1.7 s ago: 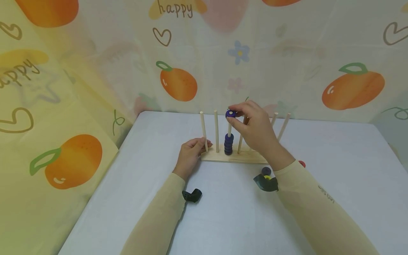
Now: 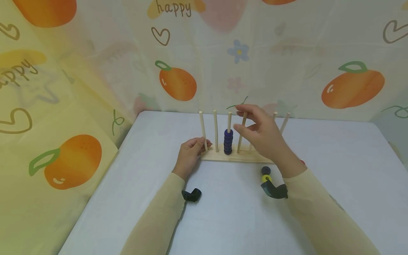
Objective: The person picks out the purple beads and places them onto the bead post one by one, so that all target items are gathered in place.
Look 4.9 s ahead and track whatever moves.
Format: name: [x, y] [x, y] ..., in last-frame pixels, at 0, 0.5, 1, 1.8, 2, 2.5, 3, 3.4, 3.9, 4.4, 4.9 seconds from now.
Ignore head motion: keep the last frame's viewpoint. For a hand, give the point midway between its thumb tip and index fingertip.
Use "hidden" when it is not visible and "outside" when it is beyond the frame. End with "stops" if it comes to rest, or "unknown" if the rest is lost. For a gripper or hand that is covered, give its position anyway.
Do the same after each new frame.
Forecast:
right hand: [232, 117] [241, 121] [256, 125] [269, 150] [273, 156] [280, 169] [284, 183] [290, 192] [292, 197] [291, 196] [291, 193]

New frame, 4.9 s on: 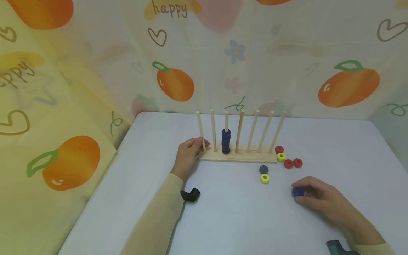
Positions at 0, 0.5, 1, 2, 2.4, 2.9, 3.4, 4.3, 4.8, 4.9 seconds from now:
purple bead: [298, 192] [295, 188] [289, 184] [270, 172] [266, 168] [259, 162] [252, 154] [236, 132] [229, 119] [230, 117]
right hand: [289, 191] [287, 188] [280, 184] [262, 174] [258, 170] [251, 165] [245, 155] [229, 134] [223, 119] [223, 118]

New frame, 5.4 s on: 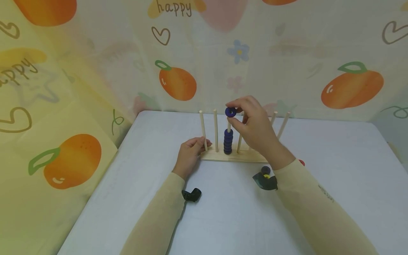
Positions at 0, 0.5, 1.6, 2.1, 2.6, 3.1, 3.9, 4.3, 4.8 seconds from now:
purple bead: [231, 112] [230, 113] [229, 128] stops
right hand: [225, 112] [224, 114] [223, 117] [227, 118] [236, 121] [249, 126] [262, 142] [265, 152] [264, 161]

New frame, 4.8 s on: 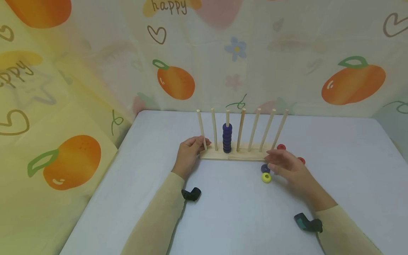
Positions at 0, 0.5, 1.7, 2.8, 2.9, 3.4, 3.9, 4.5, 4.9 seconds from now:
purple bead: [265, 168] [265, 168] [268, 167] [268, 162] [268, 162] [267, 160] [263, 155] [254, 145] [248, 139]
right hand: [263, 159] [262, 164] [261, 168] [261, 164] [261, 164] [260, 161] [256, 156] [249, 147] [243, 140]

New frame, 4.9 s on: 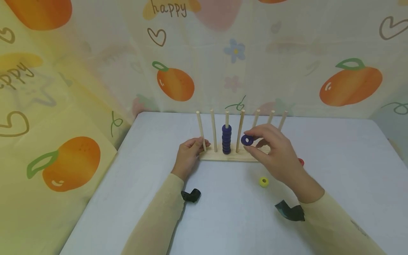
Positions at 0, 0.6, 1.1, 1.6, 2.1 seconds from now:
purple bead: [247, 140] [235, 129] [229, 118] [226, 112] [227, 112]
right hand: [242, 141] [230, 131] [223, 119] [221, 114] [222, 113]

